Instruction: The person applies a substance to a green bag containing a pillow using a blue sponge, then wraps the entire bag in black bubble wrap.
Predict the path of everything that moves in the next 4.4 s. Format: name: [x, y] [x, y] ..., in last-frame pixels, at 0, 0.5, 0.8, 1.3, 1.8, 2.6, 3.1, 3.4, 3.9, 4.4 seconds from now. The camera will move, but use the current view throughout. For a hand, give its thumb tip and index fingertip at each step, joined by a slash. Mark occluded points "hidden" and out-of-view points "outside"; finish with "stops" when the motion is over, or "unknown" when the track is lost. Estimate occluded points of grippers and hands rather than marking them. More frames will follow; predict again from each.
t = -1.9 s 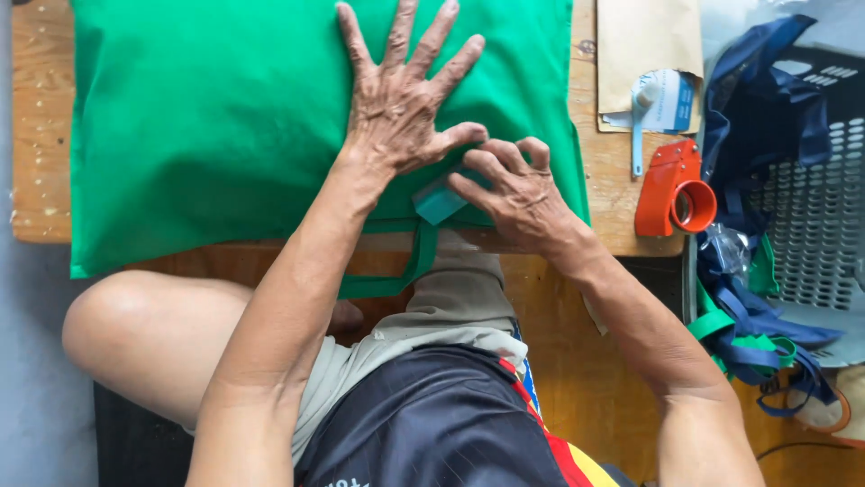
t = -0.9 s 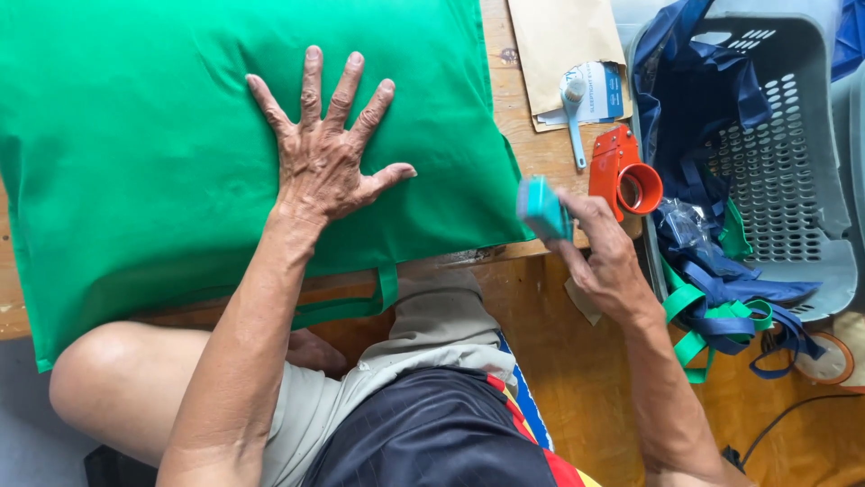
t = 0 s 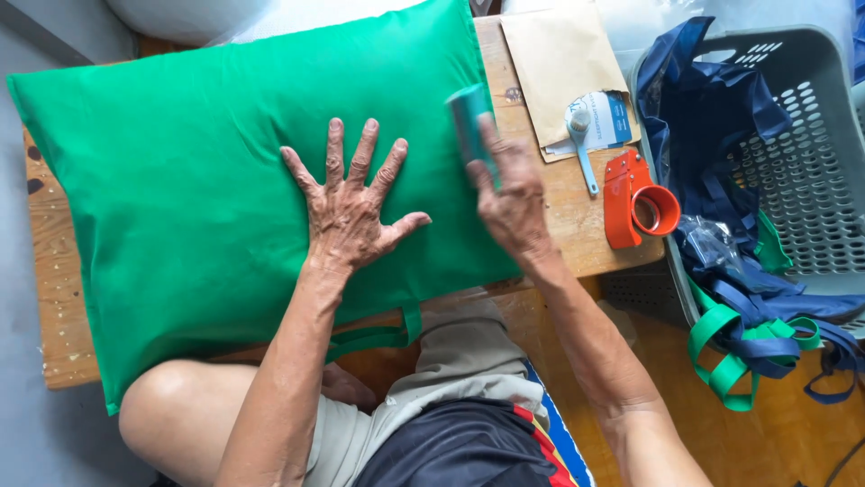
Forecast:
green bag with pillow inside: [270, 196] [270, 196] [270, 196] [270, 196] [270, 196] [270, 196] [270, 196] [270, 196] [297, 203] [287, 208]
teal block brush: [473, 129] [460, 60] outside [459, 29] [461, 17] outside [507, 189] [574, 265] [515, 106] [546, 80]
left hand: [432, 220]/[407, 143] [421, 215]/[404, 146] [435, 220]/[410, 145] [437, 218]/[410, 142] [441, 220]/[411, 152] [442, 221]/[414, 146] [431, 220]/[413, 152] [431, 224]/[412, 158] [354, 232]/[279, 175] [346, 229]/[275, 175]
right hand: [475, 164]/[485, 115] [458, 82]/[467, 51] [386, 35]/outside [466, 43]/[473, 55] [213, 38]/[230, 40] [470, 1]/[476, 18] [515, 203]/[510, 196] [596, 285]/[581, 264] [528, 128]/[537, 101] [543, 96]/[555, 80]

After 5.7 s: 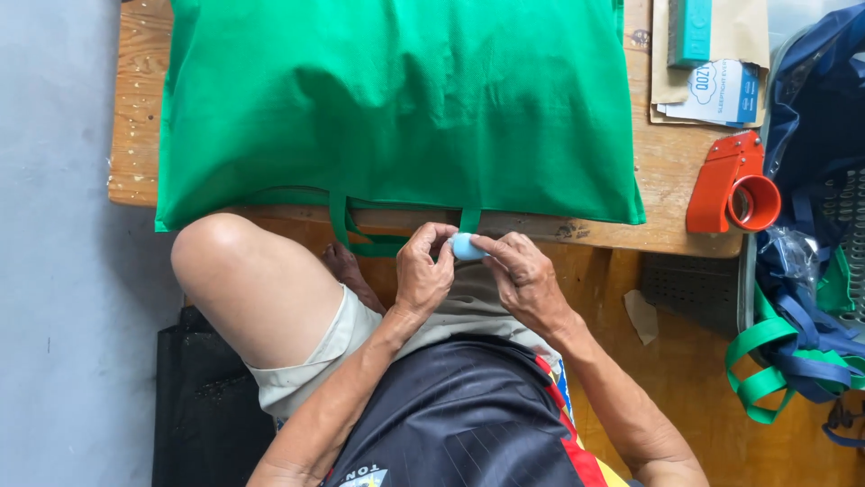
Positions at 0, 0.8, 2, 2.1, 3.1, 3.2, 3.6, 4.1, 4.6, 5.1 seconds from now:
green bag with pillow inside: [399, 88] [405, 81] [412, 53] [409, 60] [410, 53] [413, 54] [414, 47] [408, 44] [406, 41] [413, 54]
light blue round-headed brush: [470, 246] [473, 271] [483, 186] [516, 136] [520, 101] [471, 132] [452, 113] [485, 76] [463, 81] [383, 126]
left hand: [451, 242]/[459, 232] [456, 268]/[479, 234] [456, 92]/[506, 118] [468, 66]/[521, 104] outside/[541, 53] outside/[546, 52] [539, 43]/[528, 63] [501, 42]/[473, 49] [490, 41]/[516, 41] [482, 61]/[507, 38]
right hand: [488, 258]/[472, 241] [491, 277]/[476, 263] [503, 198]/[493, 171] [530, 157]/[526, 123] [527, 127]/[529, 87] [485, 149]/[478, 121] [470, 128]/[457, 100] [495, 101]/[496, 66] [469, 94]/[463, 60] [404, 146]/[386, 120]

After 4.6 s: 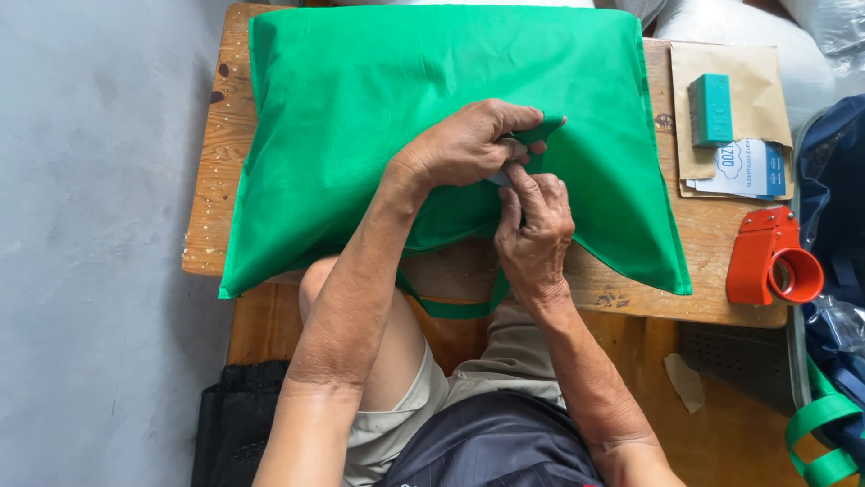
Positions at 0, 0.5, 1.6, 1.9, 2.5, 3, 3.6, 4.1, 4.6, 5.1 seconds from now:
green bag with pillow inside: [446, 138] [450, 148] [421, 155] [407, 170] [425, 171] [428, 166] [396, 176] [430, 149] [422, 142] [399, 134]
light blue round-headed brush: [500, 176] [428, 212] [473, 291] [427, 311] [399, 325] [376, 313] [490, 248] [503, 179] [511, 127] [405, 160]
left hand: [523, 144]/[546, 144] [514, 156]/[536, 139] [537, 350]/[543, 363] [505, 378]/[504, 379] [392, 334]/[392, 326] [388, 342]/[387, 330] [374, 334]/[385, 303] [368, 144]/[379, 132] [412, 127]/[412, 138] [406, 97]/[413, 97]
right hand: [506, 187]/[501, 160] [446, 228]/[432, 207] [484, 312]/[479, 286] [437, 339]/[441, 313] [403, 341]/[402, 326] [387, 318]/[404, 309] [491, 277]/[487, 260] [474, 212]/[501, 167] [505, 146]/[494, 129] [421, 173]/[413, 152]

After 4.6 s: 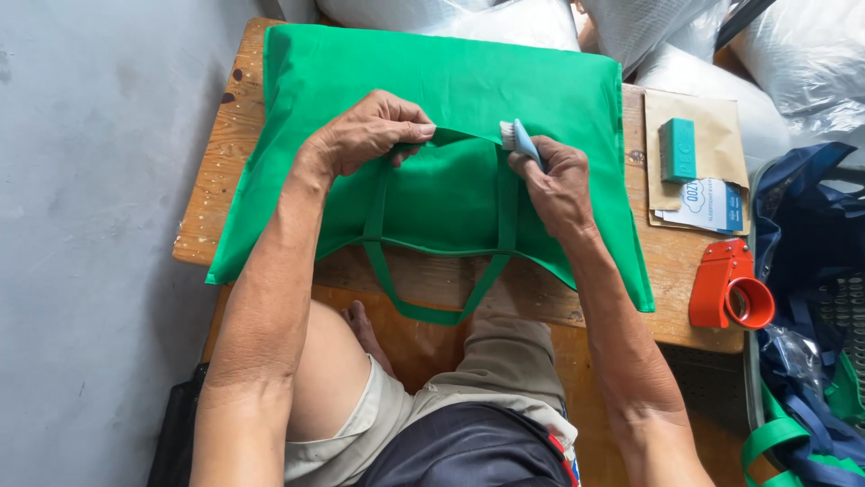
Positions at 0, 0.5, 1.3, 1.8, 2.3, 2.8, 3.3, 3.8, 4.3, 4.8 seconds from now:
green bag with pillow inside: [439, 149] [416, 140] [416, 145] [413, 149] [413, 150] [405, 145] [409, 150] [410, 149] [413, 147] [417, 141]
light blue round-headed brush: [523, 142] [424, 162] [368, 200] [420, 120] [456, 114] [443, 123] [466, 141] [472, 155] [471, 156] [478, 173]
left hand: [431, 133]/[430, 144] [426, 106]/[433, 107] [424, 104]/[429, 103] [419, 84]/[416, 113] [424, 108]/[425, 113] [425, 99]/[422, 114] [426, 103]/[415, 118] [426, 95]/[417, 109] [427, 99]/[412, 97] [429, 91]/[412, 88]
right hand: [516, 159]/[507, 143] [438, 176]/[433, 155] [390, 203]/[373, 191] [441, 137]/[431, 115] [472, 121]/[469, 109] [464, 129]/[450, 116] [485, 145]/[476, 134] [490, 160]/[481, 149] [486, 163]/[478, 148] [499, 181]/[489, 169]

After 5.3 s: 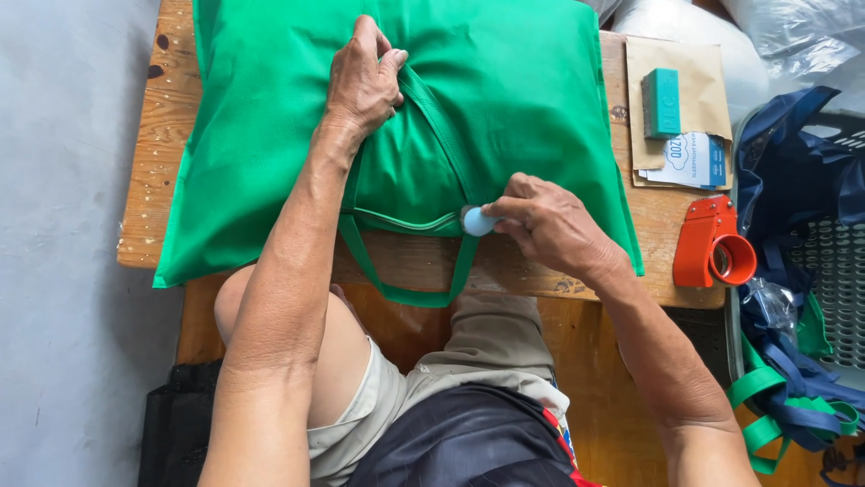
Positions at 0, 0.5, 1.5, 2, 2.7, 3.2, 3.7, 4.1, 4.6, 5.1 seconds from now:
green bag with pillow inside: [396, 115] [398, 111] [406, 109] [460, 116] [436, 116] [459, 86] [463, 110] [477, 127] [461, 133] [448, 147]
light blue round-headed brush: [480, 221] [482, 207] [480, 208] [674, 247] [574, 267] [399, 276] [537, 269] [386, 314] [385, 320] [451, 287]
left hand: [404, 53]/[385, 52] [401, 53]/[382, 53] [408, 50]/[389, 52] [370, 285]/[466, 250] [412, 198]/[414, 84] [367, 118]/[352, 56] [373, 308]/[382, 318] [358, 300]/[369, 313] [352, 309]/[363, 316] [377, 305]/[392, 293]
right hand: [504, 228]/[488, 215] [502, 211]/[490, 203] [502, 217]/[491, 198] [662, 249]/[687, 237] [548, 265]/[551, 270] [414, 289]/[424, 299] [527, 289]/[549, 246] [396, 329]/[387, 313] [400, 331]/[392, 317] [456, 298]/[454, 283]

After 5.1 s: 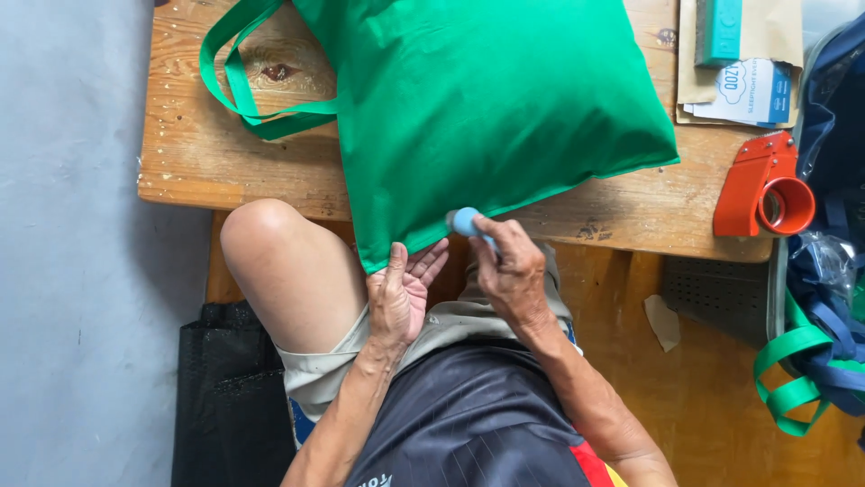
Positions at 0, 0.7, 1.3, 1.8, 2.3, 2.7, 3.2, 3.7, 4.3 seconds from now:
green bag with pillow inside: [473, 74] [477, 75] [472, 67] [474, 58] [457, 47] [465, 38] [469, 41] [468, 30] [481, 27]
light blue round-headed brush: [470, 225] [466, 232] [542, 201] [506, 216] [551, 205] [574, 200] [629, 204] [610, 203] [696, 198]
left hand: [397, 242]/[412, 231] [430, 228]/[446, 218] [443, 217]/[469, 206] [471, 213]/[492, 209] [505, 200]/[522, 191] [517, 202]/[540, 200] [556, 192]/[578, 183] [576, 187]/[606, 188] [618, 185]/[646, 186]
right hand: [476, 236]/[473, 221] [474, 244]/[474, 225] [538, 209]/[543, 194] [501, 230]/[506, 211] [550, 217]/[556, 201] [571, 210]/[577, 195] [622, 213]/[631, 201] [603, 213]/[612, 200] [687, 207]/[702, 196]

